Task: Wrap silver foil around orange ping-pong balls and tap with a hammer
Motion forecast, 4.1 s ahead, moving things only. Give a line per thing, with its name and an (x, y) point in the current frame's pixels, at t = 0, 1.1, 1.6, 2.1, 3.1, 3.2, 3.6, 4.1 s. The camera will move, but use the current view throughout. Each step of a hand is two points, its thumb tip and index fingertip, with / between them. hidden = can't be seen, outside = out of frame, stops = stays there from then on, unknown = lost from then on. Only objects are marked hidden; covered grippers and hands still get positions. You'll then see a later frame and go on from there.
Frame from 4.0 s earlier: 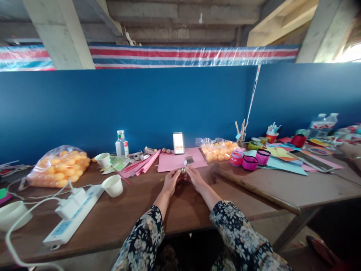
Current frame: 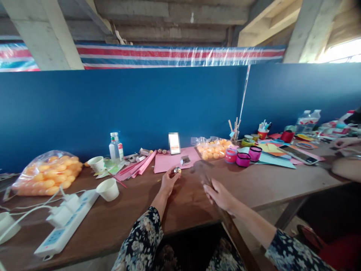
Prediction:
claw hammer with wooden handle: (222, 211) (210, 207) (211, 208) (210, 207) stops
right hand: (206, 185)/(204, 186) (194, 186)/(195, 188) (195, 185)/(197, 189) (195, 182)/(197, 187) (193, 181)/(195, 186) stops

